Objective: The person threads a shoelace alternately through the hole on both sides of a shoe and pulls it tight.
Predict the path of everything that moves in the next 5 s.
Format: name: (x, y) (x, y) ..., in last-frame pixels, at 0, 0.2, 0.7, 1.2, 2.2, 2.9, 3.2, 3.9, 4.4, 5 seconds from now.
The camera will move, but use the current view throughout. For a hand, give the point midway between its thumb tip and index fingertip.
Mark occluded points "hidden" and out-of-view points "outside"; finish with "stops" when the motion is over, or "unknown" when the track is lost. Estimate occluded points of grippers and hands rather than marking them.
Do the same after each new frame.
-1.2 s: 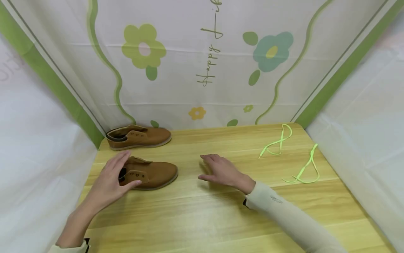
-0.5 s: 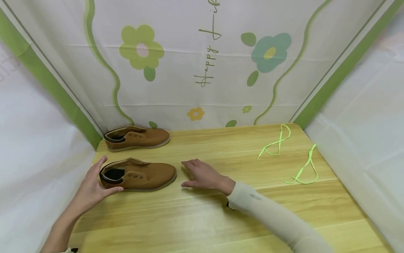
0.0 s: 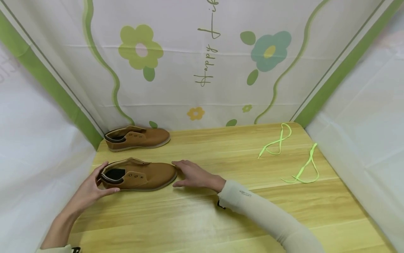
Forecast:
brown leather shoe: (139, 176) (139, 176) (140, 176) (151, 176) (189, 174) (194, 176) stops
left hand: (109, 175) (109, 177) (113, 180) (125, 180) (162, 177) (168, 180) (169, 181) (173, 178) (180, 177) (189, 178)
right hand: (171, 175) (169, 175) (168, 173) (180, 172) (216, 169) (220, 172) (221, 171) (226, 171) (243, 170) (262, 174)

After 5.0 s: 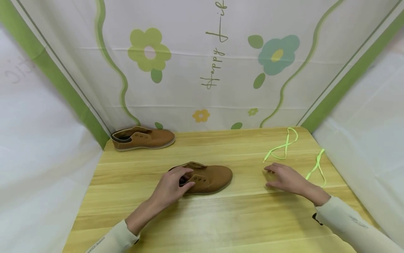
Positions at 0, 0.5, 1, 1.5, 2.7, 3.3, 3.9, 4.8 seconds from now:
neon green shoelace: (317, 168) (317, 168) (316, 168) (313, 169) (265, 187) (252, 190) (249, 189) (248, 188)
left hand: (193, 180) (197, 183) (201, 183) (202, 182) (201, 182) (201, 183) stops
right hand: (267, 178) (282, 185) (292, 190) (284, 185) (231, 188) (214, 190) (208, 189) (206, 183)

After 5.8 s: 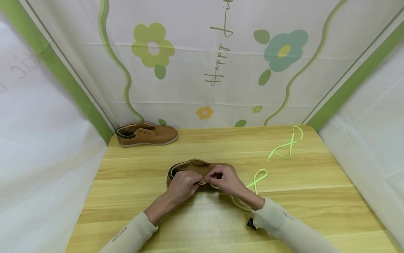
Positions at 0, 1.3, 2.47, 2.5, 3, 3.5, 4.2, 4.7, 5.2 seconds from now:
neon green shoelace: (251, 188) (225, 188) (211, 180) (211, 180) (210, 181) (209, 183) (206, 190) stops
left hand: (202, 185) (201, 184) (204, 181) (204, 181) (204, 177) (203, 163) stops
right hand: (206, 181) (250, 151) (256, 154) (255, 155) (240, 163) (230, 168) (217, 174) (212, 170) (210, 168)

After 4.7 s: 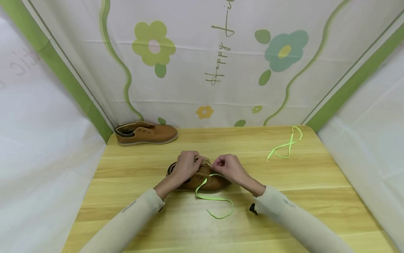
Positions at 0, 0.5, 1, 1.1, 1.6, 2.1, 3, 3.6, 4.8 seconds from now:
neon green shoelace: (206, 191) (205, 192) (206, 192) (205, 192) (206, 191) (206, 191) (207, 186) (208, 179) (207, 173)
right hand: (212, 170) (210, 167) (207, 165) (207, 164) (205, 163) (204, 165) (205, 163) (231, 149) (266, 145)

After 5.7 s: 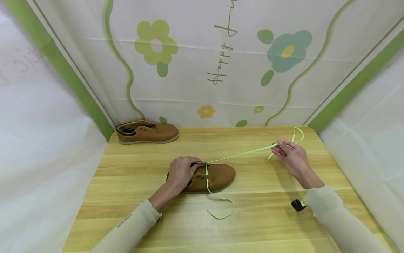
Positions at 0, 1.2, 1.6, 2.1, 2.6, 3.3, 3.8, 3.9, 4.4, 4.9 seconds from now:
neon green shoelace: (210, 170) (211, 176) (211, 181) (212, 184) (212, 188) (213, 190) (213, 193) (214, 193) (213, 191) (212, 188)
left hand: (201, 165) (199, 176) (200, 179) (199, 178) (199, 178) (199, 178) (199, 182) stops
right hand: (280, 143) (242, 160) (226, 175) (217, 183) (209, 186) (205, 183) (205, 179) (205, 179) (203, 181) (201, 180)

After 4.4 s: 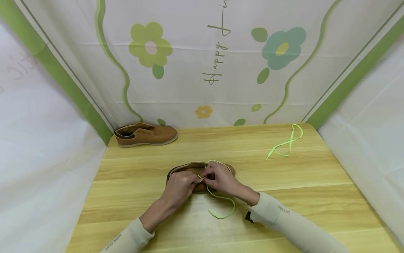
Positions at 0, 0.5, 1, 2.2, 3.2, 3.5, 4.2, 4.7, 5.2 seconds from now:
neon green shoelace: (212, 191) (211, 188) (210, 183) (211, 174) (211, 174) (216, 182) (206, 189) (207, 186) (207, 191)
left hand: (198, 183) (198, 182) (198, 181) (198, 180) (197, 179) (197, 179) (197, 173) (196, 165) (197, 167)
right hand: (202, 181) (200, 180) (211, 161) (257, 144) (246, 150) (231, 165) (198, 199) (188, 208) (186, 217)

